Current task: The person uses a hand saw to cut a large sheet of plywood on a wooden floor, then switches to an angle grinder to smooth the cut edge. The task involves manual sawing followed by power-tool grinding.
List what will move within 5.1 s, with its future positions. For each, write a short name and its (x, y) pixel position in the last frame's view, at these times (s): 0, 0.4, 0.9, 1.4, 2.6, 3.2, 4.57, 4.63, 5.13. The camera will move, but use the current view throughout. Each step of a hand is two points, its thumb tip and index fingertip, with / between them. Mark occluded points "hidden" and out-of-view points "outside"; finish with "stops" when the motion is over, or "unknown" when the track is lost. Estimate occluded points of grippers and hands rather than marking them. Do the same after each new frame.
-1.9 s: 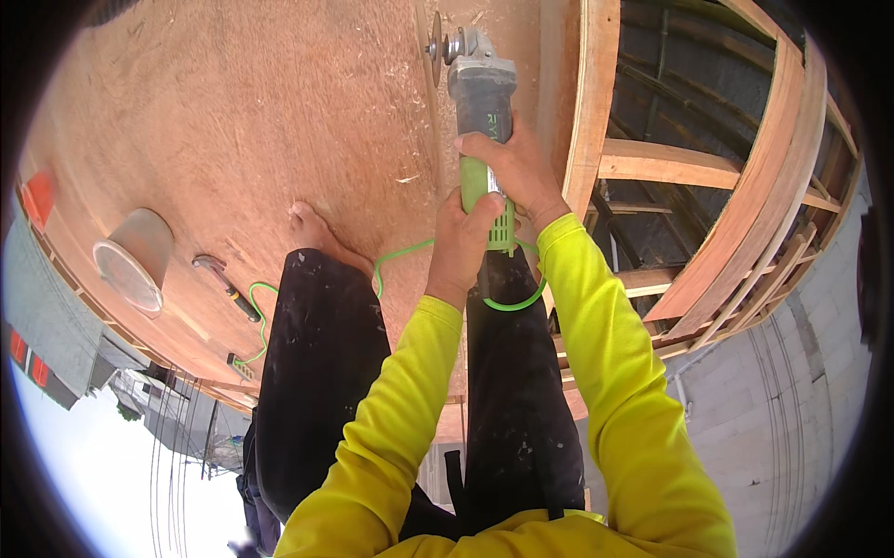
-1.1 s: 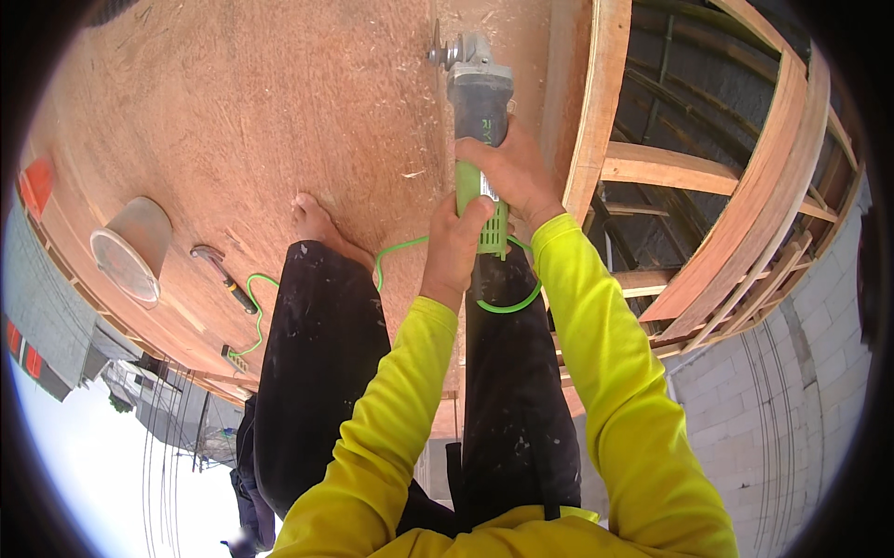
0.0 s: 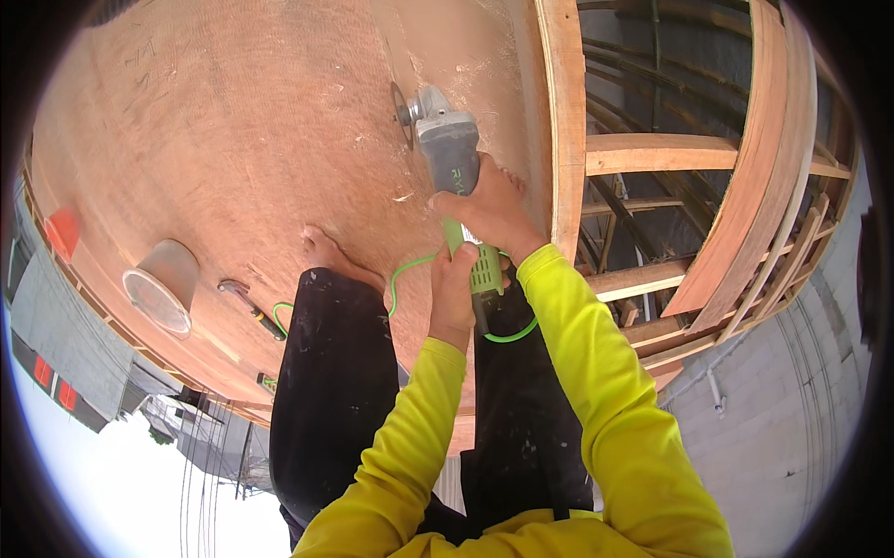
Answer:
green and grey corded angle grinder: (457, 188) (454, 132) (457, 151) (456, 147) (473, 261) (463, 230) (512, 301) (518, 304) (500, 325)
left hand: (468, 240)/(483, 233) (464, 180)/(481, 176) (471, 199)/(483, 196) (472, 196)/(485, 194) (482, 306)/(493, 298) (468, 274)/(485, 267) (468, 325)/(492, 321) (480, 314)/(489, 306) (438, 402)/(432, 388)
right hand: (442, 199)/(472, 165) (425, 136)/(449, 117) (432, 151)/(450, 139) (431, 150)/(448, 138) (457, 266)/(484, 238) (439, 231)/(476, 195) (489, 313)/(504, 286) (501, 324)/(514, 293) (486, 339)/(501, 303)

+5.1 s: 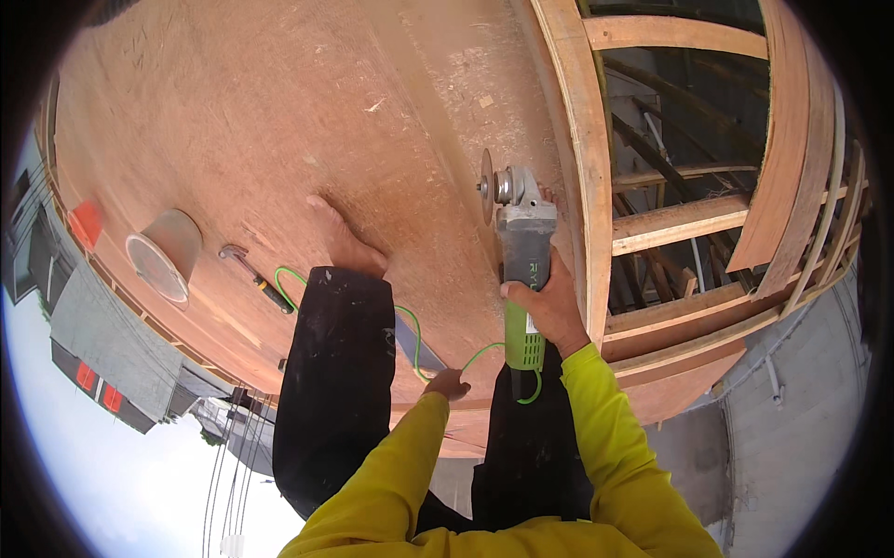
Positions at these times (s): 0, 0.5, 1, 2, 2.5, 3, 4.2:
green and grey corded angle grinder: (525, 268) (493, 172) (454, 92) (460, 93) (476, 121) (469, 111) (493, 164)
left hand: (467, 386)/(461, 370) (502, 214)/(515, 210) (477, 137)/(494, 138) (484, 131)/(503, 132) (494, 163)/(511, 167) (493, 154)/(509, 154) (508, 210)/(522, 204)
right hand: (506, 285)/(526, 241) (464, 178)/(485, 147) (425, 99)/(450, 86) (430, 95)/(450, 89) (448, 122)/(470, 108) (443, 117)/(463, 106) (468, 171)/(493, 152)

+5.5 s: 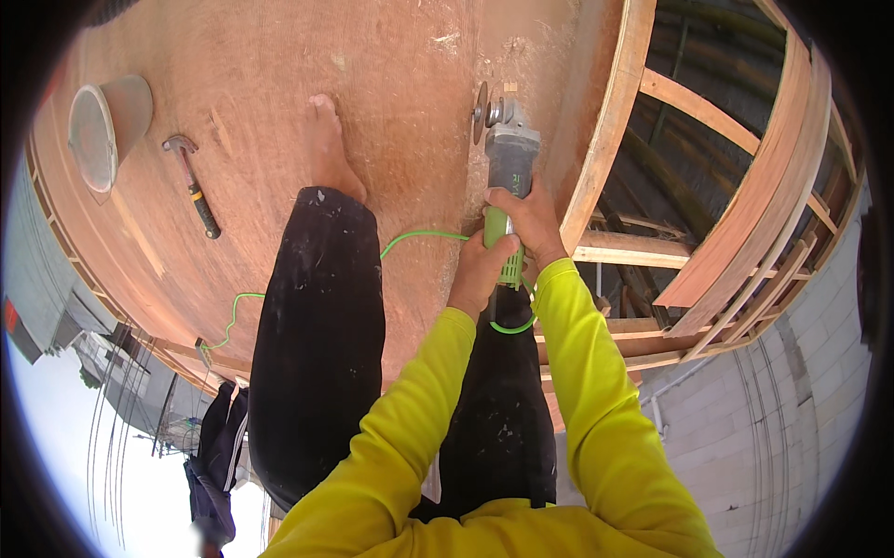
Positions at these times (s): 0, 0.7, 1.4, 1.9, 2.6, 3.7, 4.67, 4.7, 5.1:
green and grey corded angle grinder: (507, 188) (505, 181) (494, 205) (488, 239) (513, 282) (523, 273) (510, 292) (513, 287) (508, 248)
blue-bladed hand saw with wooden handle: hidden hidden hidden hidden (343, 283) (332, 277) (206, 255) stops
left hand: (512, 236)/(513, 233) (510, 225)/(513, 223) (499, 249)/(503, 245) (490, 276)/(493, 275) (483, 297)/(490, 294) (329, 270)/(309, 266) (226, 247)/(212, 237) (264, 241)/(250, 225) (513, 282)/(515, 273)
right hand: (492, 190)/(502, 177) (487, 178)/(500, 166) (479, 205)/(510, 178) (473, 239)/(522, 191) (507, 283)/(518, 259) (516, 271)/(521, 258) (495, 293)/(508, 275) (497, 290)/(510, 272) (495, 248)/(503, 228)

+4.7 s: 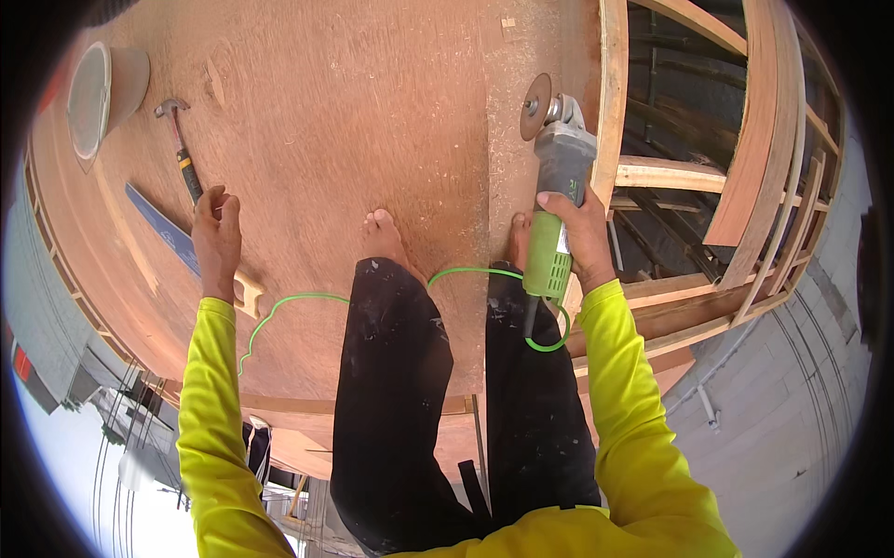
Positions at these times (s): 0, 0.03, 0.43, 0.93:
green and grey corded angle grinder: (559, 195) (560, 190) (543, 149) (525, 115)
left hand: (201, 203)/(188, 201) (245, 185)/(232, 178) (559, 187)/(555, 188) (546, 165)/(541, 165)
right hand: (543, 194)/(550, 180) (544, 191)/(551, 177) (528, 143)/(530, 135) (505, 121)/(504, 113)

